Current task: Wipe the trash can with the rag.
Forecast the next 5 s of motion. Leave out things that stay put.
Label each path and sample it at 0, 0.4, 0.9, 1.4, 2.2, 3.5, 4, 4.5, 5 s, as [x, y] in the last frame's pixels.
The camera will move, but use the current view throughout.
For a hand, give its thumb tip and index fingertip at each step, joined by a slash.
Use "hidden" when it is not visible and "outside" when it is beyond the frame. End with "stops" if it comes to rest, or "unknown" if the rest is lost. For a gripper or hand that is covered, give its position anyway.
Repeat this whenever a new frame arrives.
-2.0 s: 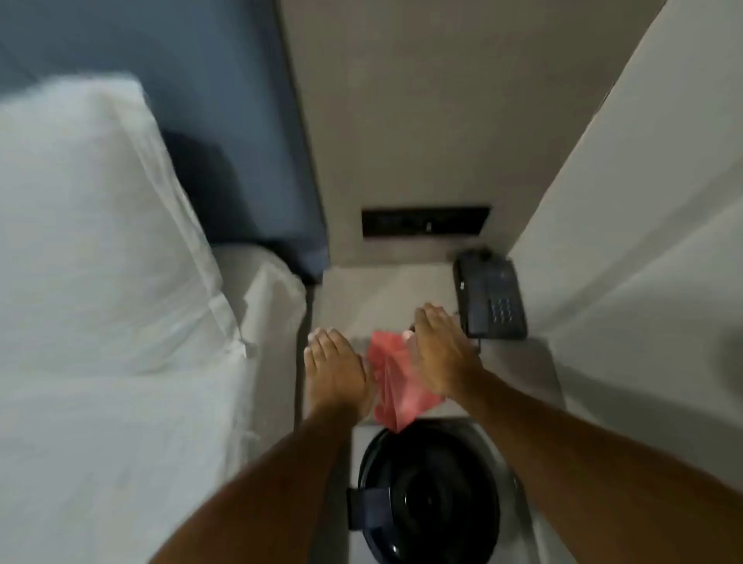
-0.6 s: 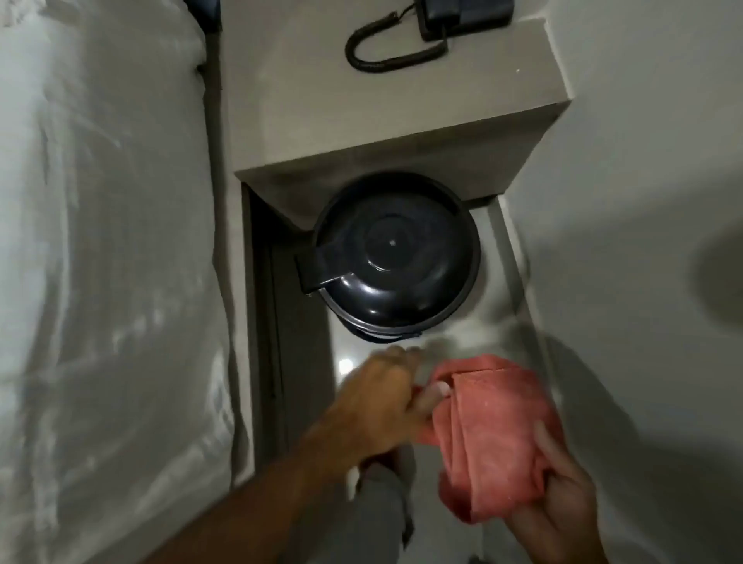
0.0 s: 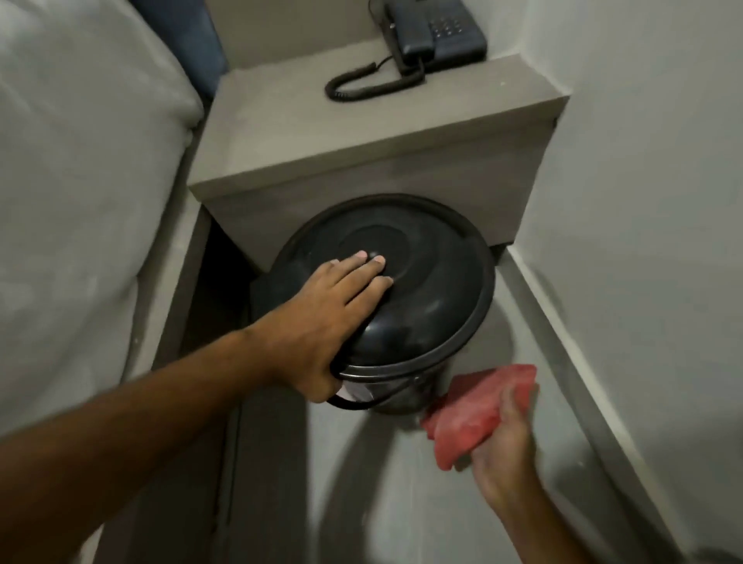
red rag: [476, 412] [515, 339] [435, 349] [465, 405] [434, 300] [490, 485] [473, 430] [527, 389] [546, 393]
black pedal trash can: [378, 297] [395, 347] [411, 328] [410, 334] [393, 350] [411, 349] [404, 322] [415, 320] [393, 331]
left hand: [348, 376]/[386, 275] [346, 304]/[365, 237] [374, 294]/[379, 240] [359, 297]/[362, 248] [321, 333]/[350, 253] [348, 369]/[384, 267] [318, 380]/[370, 300] [486, 394]/[485, 294] [430, 414]/[416, 280]
right hand: [508, 378]/[478, 380] [509, 339]/[523, 302] [379, 411]/[364, 373] [405, 433]/[415, 380] [390, 323]/[380, 291] [468, 441]/[481, 433] [515, 381]/[482, 370] [573, 371]/[541, 366] [597, 370]/[562, 360]

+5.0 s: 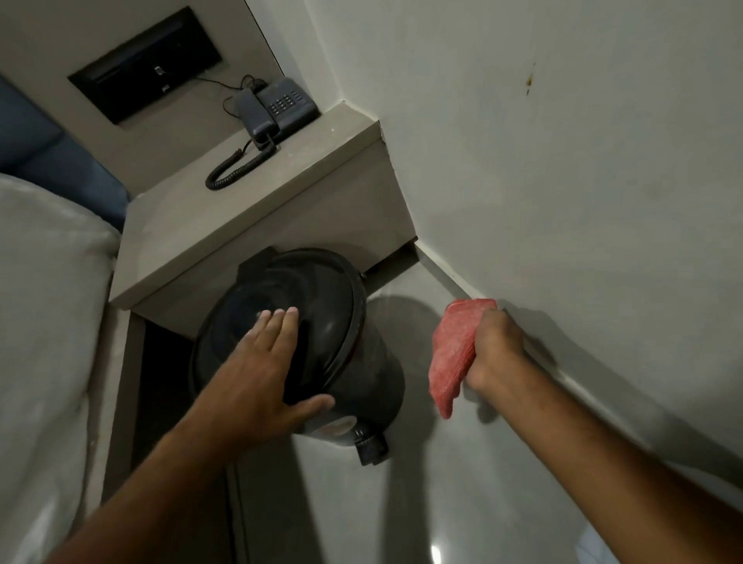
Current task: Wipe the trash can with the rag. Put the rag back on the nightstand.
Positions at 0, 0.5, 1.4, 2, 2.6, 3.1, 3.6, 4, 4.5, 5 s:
red rag: [455, 349] [444, 356] [387, 338] [386, 371] [318, 326] [414, 351] [415, 407] [392, 374] [330, 198] outside
black pedal trash can: [304, 349] [305, 351] [333, 382] [318, 370] [334, 371] [336, 381] [339, 351] [321, 338] [311, 323] [300, 318]
left hand: [336, 401]/[292, 301] [295, 436]/[288, 318] [263, 349]/[261, 284] [241, 348]/[247, 290] [243, 345]/[257, 285] [244, 347]/[252, 290] [274, 336]/[263, 287] [378, 366]/[336, 292] [307, 254]/[338, 273] outside
right hand: [480, 313]/[461, 316] [471, 313]/[455, 326] [374, 285]/[363, 307] [365, 422]/[365, 364] [276, 384]/[275, 322] [391, 314]/[384, 316] [374, 437]/[382, 395] [411, 304]/[385, 307] [370, 119]/[315, 133] outside

